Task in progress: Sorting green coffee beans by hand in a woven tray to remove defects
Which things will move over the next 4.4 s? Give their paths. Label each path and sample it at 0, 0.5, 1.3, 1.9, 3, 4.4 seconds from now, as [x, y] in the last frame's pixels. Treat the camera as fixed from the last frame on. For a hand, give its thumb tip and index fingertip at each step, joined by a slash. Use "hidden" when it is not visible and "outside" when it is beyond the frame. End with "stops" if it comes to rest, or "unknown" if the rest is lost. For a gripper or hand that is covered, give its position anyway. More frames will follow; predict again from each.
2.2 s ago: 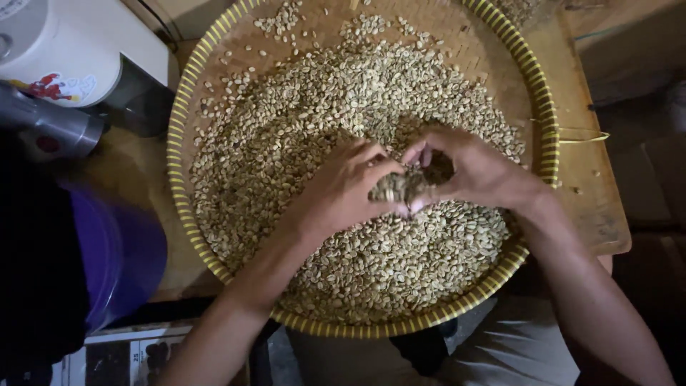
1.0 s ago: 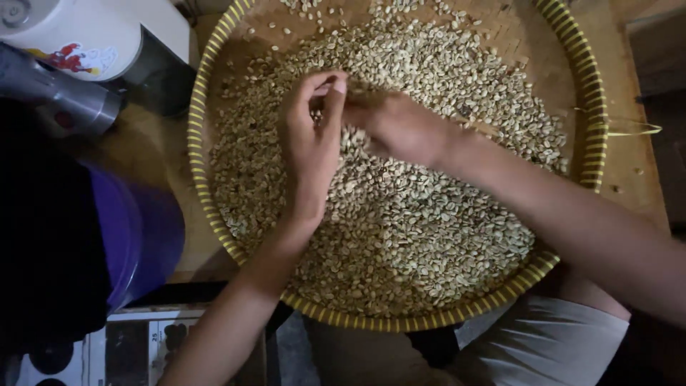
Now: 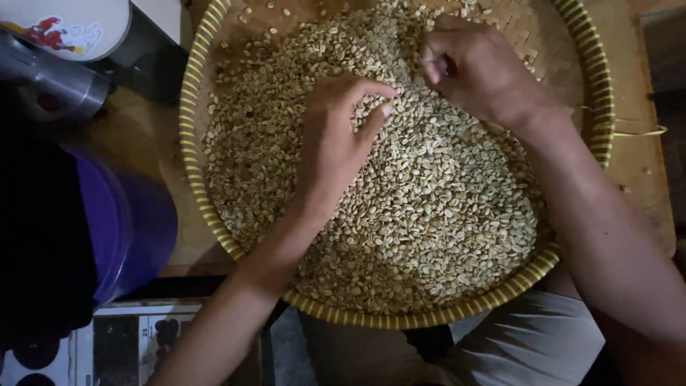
left hand: [387, 108]/[385, 89] [397, 134]/[401, 124] [387, 111]/[394, 97] [364, 88]/[369, 75] [325, 122]/[330, 109] [328, 128]/[340, 118]
right hand: [436, 75]/[434, 79] [442, 134]/[441, 126] [439, 181]/[438, 170] [477, 101]/[496, 124] [390, 138]/[377, 127] [395, 147]/[373, 142]

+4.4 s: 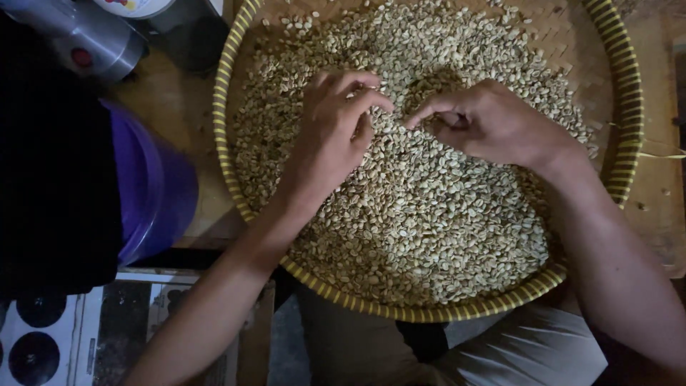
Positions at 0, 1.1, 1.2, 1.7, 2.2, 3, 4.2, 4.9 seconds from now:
left hand: [367, 114]/[383, 104] [386, 131]/[385, 115] [398, 150]/[395, 126] [405, 162]/[410, 133] [378, 123]/[387, 114] [386, 142]/[381, 136] [397, 151]/[402, 133] [409, 174]/[405, 147]
right hand: [432, 139]/[410, 132] [441, 123]/[430, 116] [442, 121]/[426, 120] [450, 100]/[444, 83] [432, 142]/[420, 132] [410, 163]/[400, 151] [450, 107]/[444, 127] [439, 143]/[435, 144]

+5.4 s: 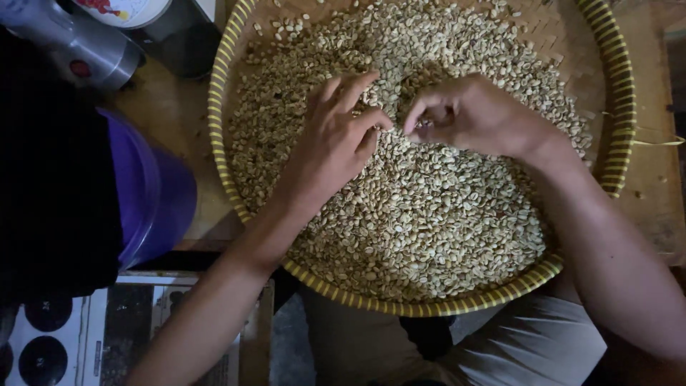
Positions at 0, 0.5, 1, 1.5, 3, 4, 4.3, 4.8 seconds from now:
left hand: [376, 132]/[383, 123] [382, 141]/[389, 126] [369, 131]/[384, 119] [382, 129]/[388, 120] [381, 145]/[401, 136] [383, 132]/[397, 121] [376, 134]/[391, 118] [378, 136]/[392, 128]
right hand: [416, 145]/[405, 135] [427, 116]/[417, 107] [434, 139]/[420, 126] [444, 133]/[428, 125] [448, 103]/[437, 97] [431, 143]/[433, 136] [414, 162]/[397, 157] [399, 181]/[385, 162]

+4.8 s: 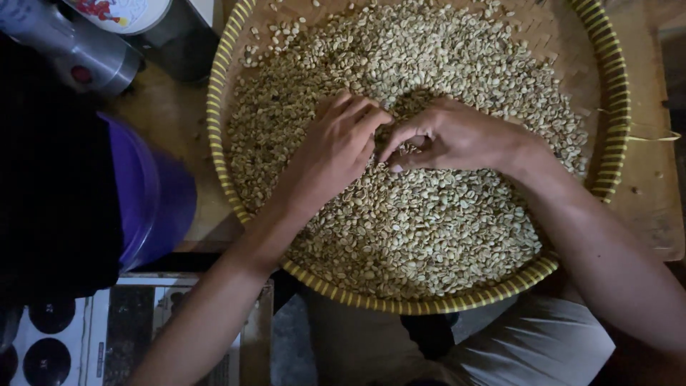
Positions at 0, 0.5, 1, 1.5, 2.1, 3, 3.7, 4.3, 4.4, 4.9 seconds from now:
left hand: [374, 137]/[387, 128] [364, 143]/[383, 121] [409, 174]/[398, 146] [387, 140]/[392, 124] [380, 131]/[389, 118] [388, 125]/[375, 114] [379, 127]/[387, 113] [425, 198]/[438, 170] [413, 188]/[419, 169] [395, 152]/[400, 130]
right hand: [394, 181]/[381, 162] [414, 180]/[399, 166] [436, 97]/[430, 117] [427, 149]/[424, 151] [428, 88]/[419, 83] [430, 125]/[437, 124] [432, 124]/[451, 117] [436, 87]/[441, 88] [437, 84]/[450, 81] [462, 101]/[458, 95]

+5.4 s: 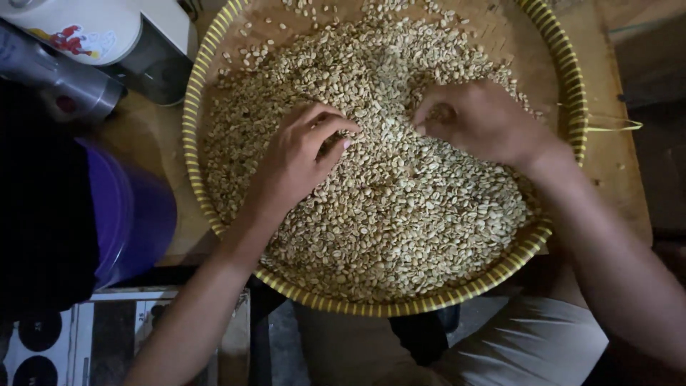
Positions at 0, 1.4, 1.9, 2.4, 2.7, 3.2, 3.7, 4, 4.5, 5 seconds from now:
left hand: [345, 142]/[353, 130] [381, 137]/[391, 121] [382, 137]/[403, 107] [379, 139]/[392, 137] [390, 156]/[396, 136] [377, 136]/[390, 120] [378, 137]/[390, 126] stops
right hand: [426, 134]/[414, 124] [412, 150]/[403, 132] [451, 115]/[443, 105] [460, 67]/[479, 105] [407, 105]/[413, 110] [433, 120]/[423, 119] [428, 147]/[417, 136] [422, 147]/[416, 137] [430, 111]/[431, 100] [415, 114]/[426, 103]

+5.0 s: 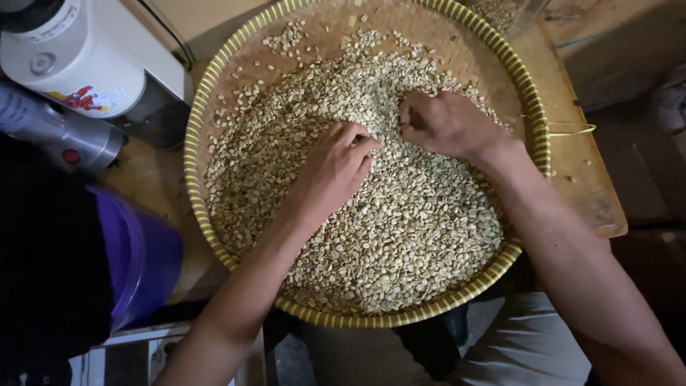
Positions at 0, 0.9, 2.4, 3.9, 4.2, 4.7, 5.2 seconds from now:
left hand: [367, 160]/[375, 148] [363, 159]/[387, 128] [374, 155]/[386, 145] [384, 170]/[386, 164] [374, 156]/[381, 149] [368, 156]/[381, 154] [363, 149]/[380, 131]
right hand: [399, 135]/[407, 125] [413, 103]/[427, 121] [433, 155]/[420, 141] [445, 133]/[446, 115] [417, 177]/[414, 144] [467, 116]/[477, 93] [456, 142]/[446, 112]

